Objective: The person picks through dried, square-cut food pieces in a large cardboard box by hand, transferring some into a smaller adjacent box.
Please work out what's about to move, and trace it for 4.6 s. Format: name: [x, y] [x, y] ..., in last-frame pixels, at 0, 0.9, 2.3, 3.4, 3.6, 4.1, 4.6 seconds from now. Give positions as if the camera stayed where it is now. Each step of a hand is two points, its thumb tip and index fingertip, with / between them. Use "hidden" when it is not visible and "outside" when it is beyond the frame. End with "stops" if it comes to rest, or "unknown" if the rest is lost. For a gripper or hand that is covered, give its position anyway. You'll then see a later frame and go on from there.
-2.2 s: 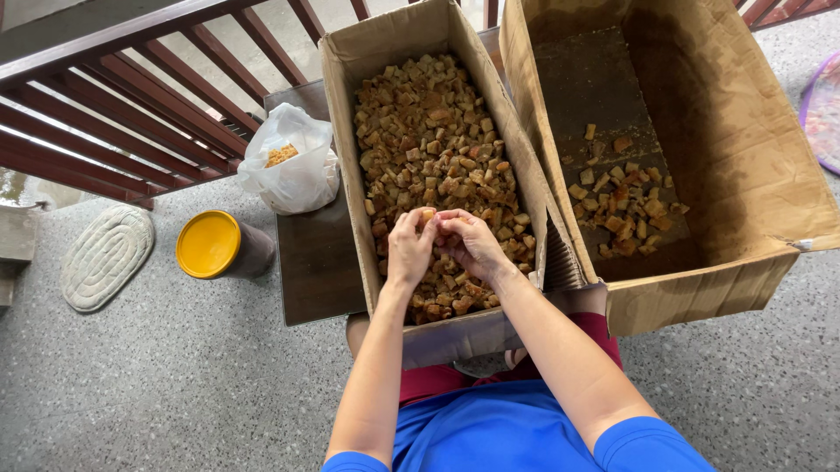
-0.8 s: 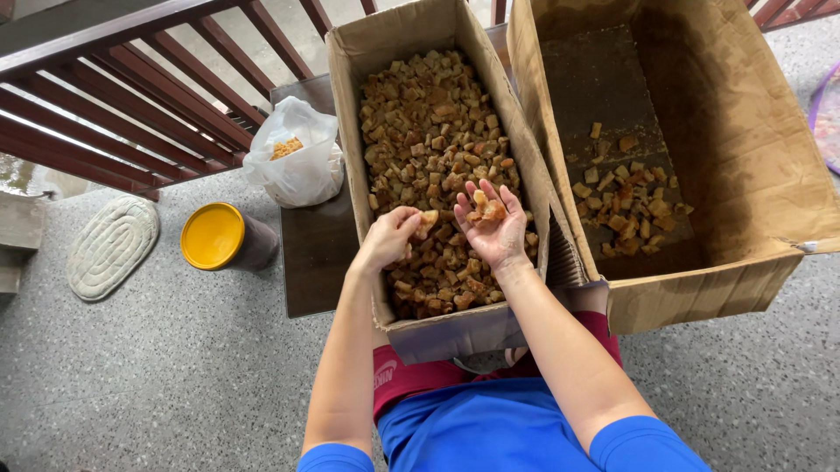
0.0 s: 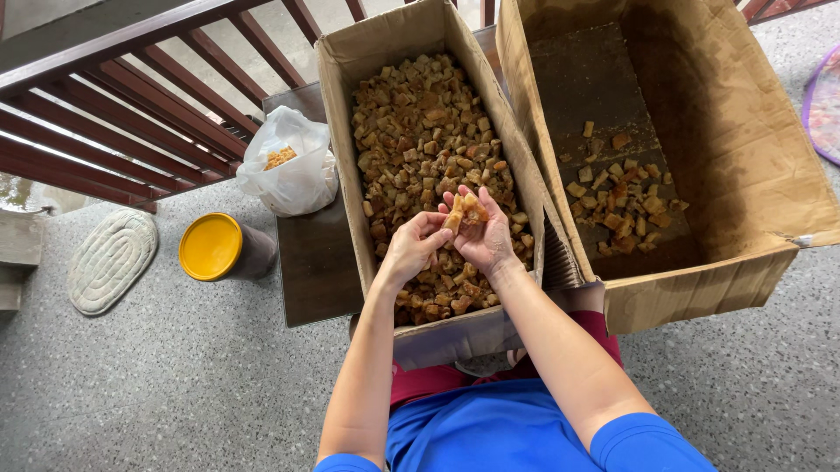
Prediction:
handful of dried food cubes: [466, 212] [453, 220] [459, 220] [444, 216] [446, 217] [450, 219] [438, 217]
left hand: [450, 228]/[449, 219] [436, 218]/[437, 208] [418, 212]/[425, 196] [424, 213]/[425, 206] [438, 217]/[437, 206] [415, 211]/[427, 210] [421, 213]/[425, 210]
right hand: [486, 188]/[464, 189] [459, 198]/[447, 204] [480, 191]/[460, 191] [457, 204]/[450, 193] [466, 198]/[451, 198] [468, 195]/[449, 191] [446, 211]/[440, 204]

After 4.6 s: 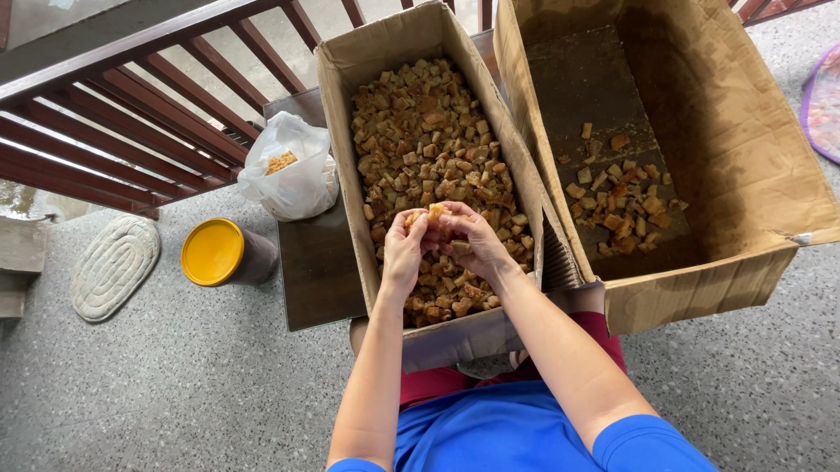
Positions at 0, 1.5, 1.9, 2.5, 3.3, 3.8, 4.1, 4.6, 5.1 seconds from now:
handful of dried food cubes: [440, 219] [464, 221] [445, 225] [453, 222] [486, 211] [636, 197] hidden hidden hidden
left hand: [422, 215]/[426, 212] [418, 216]/[434, 200] [439, 227]/[434, 203] [445, 226]/[442, 208] [487, 213]/[482, 189] [636, 190]/[622, 173] [609, 179]/[611, 163] [459, 193]/[436, 161] [416, 159]/[408, 139]
right hand: [447, 213]/[441, 206] [484, 194]/[467, 190] [456, 208]/[445, 207] [460, 204]/[451, 207] [492, 190]/[472, 187] [660, 174]/[640, 175] [651, 178]/[647, 174] [464, 171]/[468, 154] [452, 204]/[456, 181]

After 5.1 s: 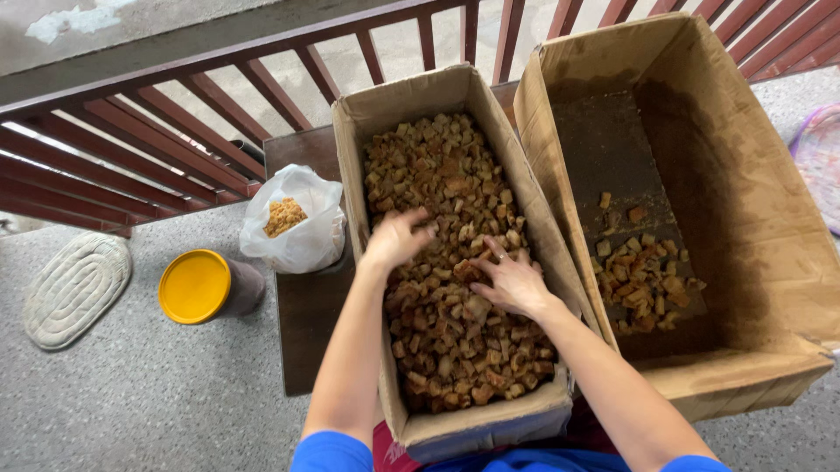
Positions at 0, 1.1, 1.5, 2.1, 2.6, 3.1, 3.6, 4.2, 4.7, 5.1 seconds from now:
handful of dried food cubes: hidden hidden hidden hidden hidden hidden hidden [493, 296] [515, 284] [511, 289]
left hand: [434, 232]/[424, 206] [455, 338]/[442, 287] [429, 287]/[408, 268] [451, 331]/[442, 297] [472, 321]/[437, 288] [451, 308]/[436, 281] [443, 320]/[430, 299] [486, 308]/[479, 284] [496, 316]/[485, 280] [442, 316]/[418, 290]
right hand: [470, 282]/[473, 254] [482, 321]/[465, 274] [475, 283]/[473, 252] [491, 314]/[475, 301] [475, 306]/[478, 284] [473, 316]/[465, 289] [494, 318]/[489, 297] [501, 298]/[495, 280] [532, 268]/[523, 267] [527, 270]/[517, 271]

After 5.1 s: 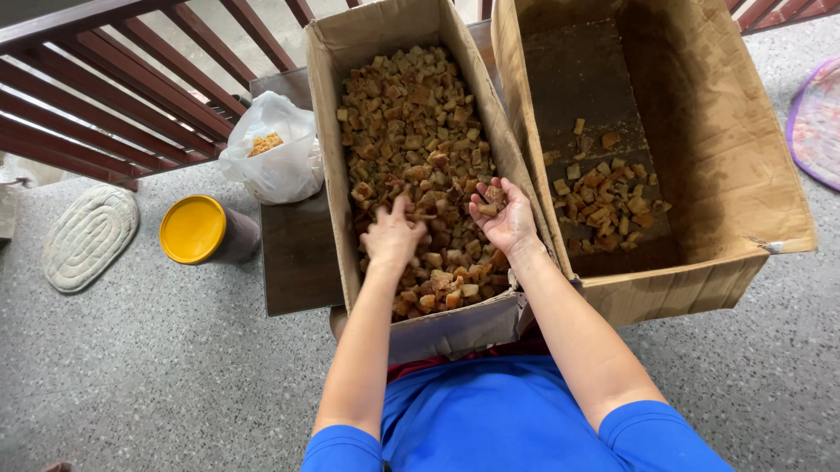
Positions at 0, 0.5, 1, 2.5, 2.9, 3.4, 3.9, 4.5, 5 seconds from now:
handful of dried food cubes: [491, 201] [445, 201] [477, 196] [461, 202] [473, 201] [482, 195] stops
left hand: [425, 228]/[403, 206] [422, 178]/[440, 183] [465, 195]/[485, 161] [446, 190]/[445, 182] [456, 192]/[458, 181] [425, 224]/[409, 202] [451, 217]/[446, 184] [460, 172]/[463, 160] [462, 159]/[471, 155]
right hand: [506, 181]/[497, 183] [495, 169]/[458, 172] [500, 168]/[462, 171] [470, 179]/[456, 185] [481, 178]/[468, 175] [502, 173]/[487, 172] [504, 171]/[479, 170] [495, 175]/[464, 171] [498, 173]/[466, 170]

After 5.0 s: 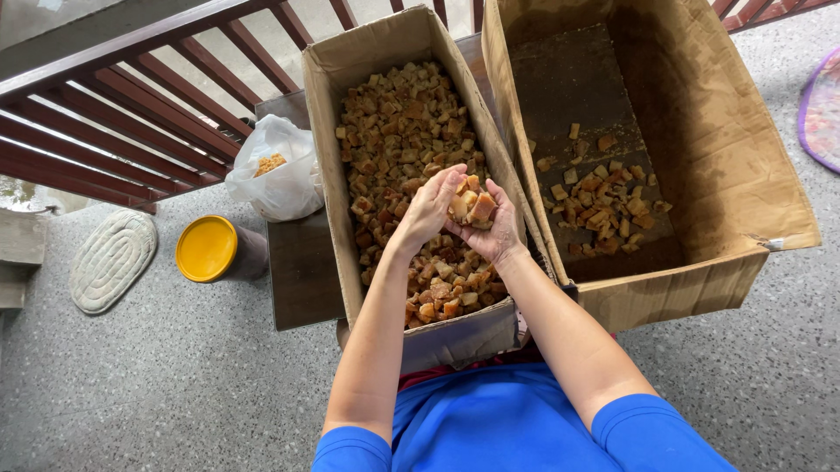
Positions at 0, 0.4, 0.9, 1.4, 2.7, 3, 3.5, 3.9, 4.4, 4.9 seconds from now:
left hand: [451, 170]/[462, 164] [429, 267]/[408, 246] [404, 205]/[415, 201] [445, 179]/[448, 165] [408, 151]/[437, 146] [421, 169]/[437, 160] [432, 196]/[432, 185] [446, 212]/[444, 200] [424, 203]/[421, 197] [426, 178]/[437, 169]
right hand: [490, 180]/[458, 179] [492, 179]/[469, 175] [492, 180]/[470, 175] [489, 180]/[463, 178] [488, 180]/[464, 172] [488, 179]/[461, 171] [492, 178]/[467, 169] [496, 178]/[470, 169] [496, 181]/[471, 173] [507, 181]/[473, 175]

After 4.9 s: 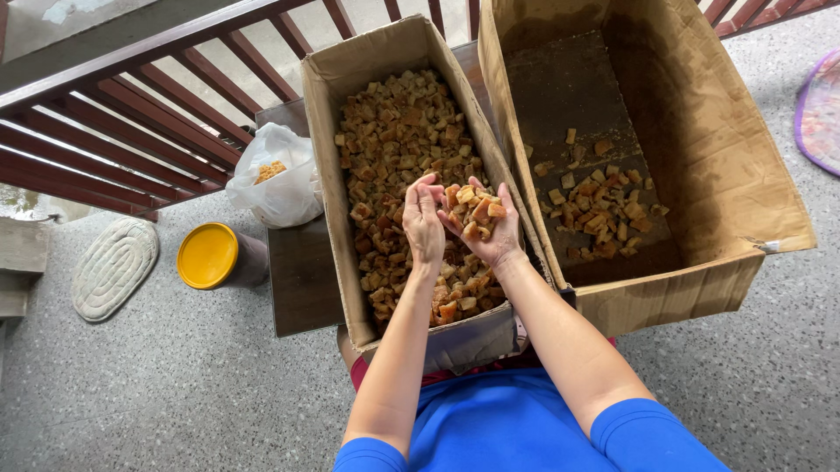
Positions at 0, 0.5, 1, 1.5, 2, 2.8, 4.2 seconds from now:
handful of dried food cubes: [472, 210] [502, 191] [592, 204] hidden hidden hidden hidden
handful of dried food cubes: hidden hidden hidden hidden hidden [421, 225] [439, 220]
left hand: [426, 183]/[436, 175] [508, 185]/[493, 169] [581, 153]/[579, 153] [438, 186]/[406, 168] [451, 222]/[416, 188] [408, 206]/[420, 187] [411, 202]/[407, 188]
right hand: [505, 187]/[472, 180] [516, 177]/[489, 170] [620, 170]/[609, 168] [513, 181]/[504, 174] [477, 215]/[477, 208] [475, 195]/[455, 200] [467, 195]/[438, 192]

